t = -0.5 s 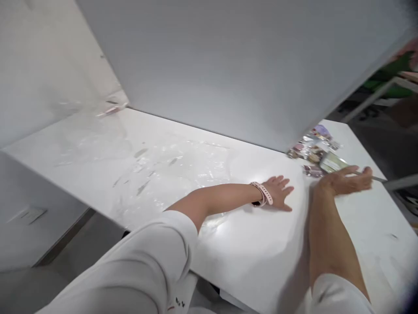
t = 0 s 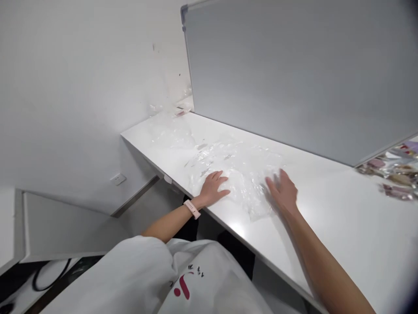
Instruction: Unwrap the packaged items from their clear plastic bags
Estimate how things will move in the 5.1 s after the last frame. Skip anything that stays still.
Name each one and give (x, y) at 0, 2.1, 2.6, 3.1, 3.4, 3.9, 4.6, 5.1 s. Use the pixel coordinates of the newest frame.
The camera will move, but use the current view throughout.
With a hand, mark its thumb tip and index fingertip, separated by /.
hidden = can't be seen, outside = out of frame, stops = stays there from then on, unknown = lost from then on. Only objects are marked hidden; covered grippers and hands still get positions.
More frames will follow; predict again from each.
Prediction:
bunch of clear plastic wrappers: (238, 173) (202, 170) (180, 169) (157, 149) hidden hidden hidden hidden
left hand: (227, 189)/(226, 179) (193, 161)/(200, 157) (171, 155)/(176, 161) (150, 144)/(152, 143) stops
right hand: (266, 180)/(275, 170) (198, 169)/(198, 178) (173, 169)/(169, 159) (156, 135)/(151, 138) (167, 98)/(167, 93) (164, 133)/(164, 132) (171, 119)/(174, 119) (183, 124)/(183, 123)

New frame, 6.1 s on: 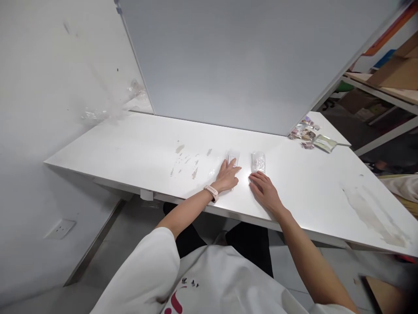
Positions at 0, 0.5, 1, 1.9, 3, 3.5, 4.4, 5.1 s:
clear plastic bag for card and charm: (231, 166) (233, 171) (234, 172) (239, 174) (252, 167) (242, 173) (255, 171) (258, 172)
clear plastic bag for round badges: (259, 166) (269, 165) stops
left hand: (235, 180)/(240, 167) (225, 166)/(222, 159) (230, 161)/(228, 159) (247, 159)/(246, 159) unknown
right hand: (251, 183)/(246, 177) (233, 169)/(237, 156) (242, 166)/(238, 162) (253, 155)/(240, 159) (273, 151)/(261, 148) (265, 158)/(264, 150) (238, 171)/(231, 165) (237, 173)/(231, 173)

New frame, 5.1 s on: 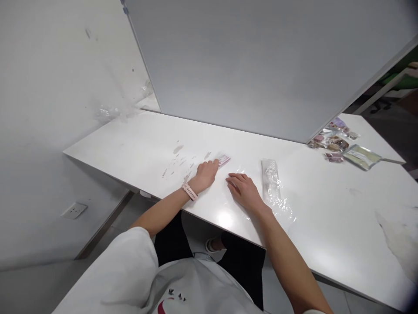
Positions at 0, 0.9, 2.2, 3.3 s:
clear plastic bag for card and charm: (248, 188) (240, 185) stops
left hand: (211, 171)/(217, 164) (185, 157)/(190, 147) (195, 156)/(195, 150) (215, 168)/(213, 156)
right hand: (231, 183)/(226, 181) (232, 183)/(227, 183) (204, 167)/(202, 160) unknown

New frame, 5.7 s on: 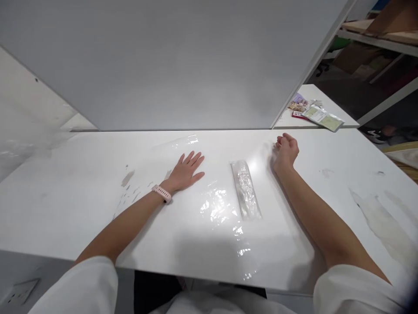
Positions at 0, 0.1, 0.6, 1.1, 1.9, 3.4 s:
clear plastic bag for card and charm: (212, 196) (201, 211) (114, 312) hidden hidden hidden
clear plastic bag for round badges: (246, 188) (246, 188) (235, 181) (239, 184) (225, 200) (221, 190)
left hand: (203, 174)/(205, 158) (201, 178)/(206, 162) (167, 221)/(173, 200) (220, 188)/(218, 173) (222, 190)/(218, 194) (199, 175)/(198, 160)

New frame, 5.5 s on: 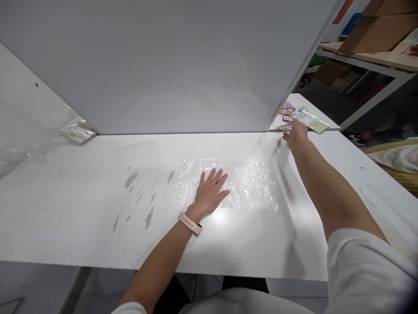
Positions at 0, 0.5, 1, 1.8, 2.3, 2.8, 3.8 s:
clear plastic bag for round badges: (229, 184) (247, 209) (147, 210) (140, 206) (133, 228) (124, 219) (119, 208)
clear bag with silver foil pouch: (78, 132) (78, 132) (78, 132) (78, 132) (78, 132) (85, 135) (228, 194)
left hand: (230, 190)/(229, 176) (229, 188)/(239, 195) (130, 189)/(146, 185) (146, 198)/(149, 180) (123, 196)/(127, 181) (125, 198)/(131, 185) (110, 197)/(102, 184)

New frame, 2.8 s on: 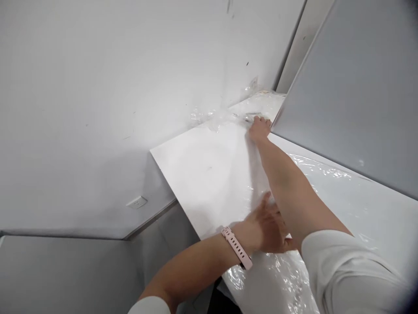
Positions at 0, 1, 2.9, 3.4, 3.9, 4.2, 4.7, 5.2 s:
clear plastic bag for round badges: (278, 266) (289, 252) (199, 104) hidden hidden hidden hidden hidden
clear bag with silver foil pouch: (256, 118) hidden outside outside outside outside outside outside
loose clear plastic wrapper: (204, 116) (204, 116) (182, 110) hidden hidden hidden hidden hidden
left hand: (300, 244)/(303, 224) (304, 240)/(289, 205) (218, 119)/(207, 109) (263, 117)/(265, 111) (270, 107)/(277, 113) unknown

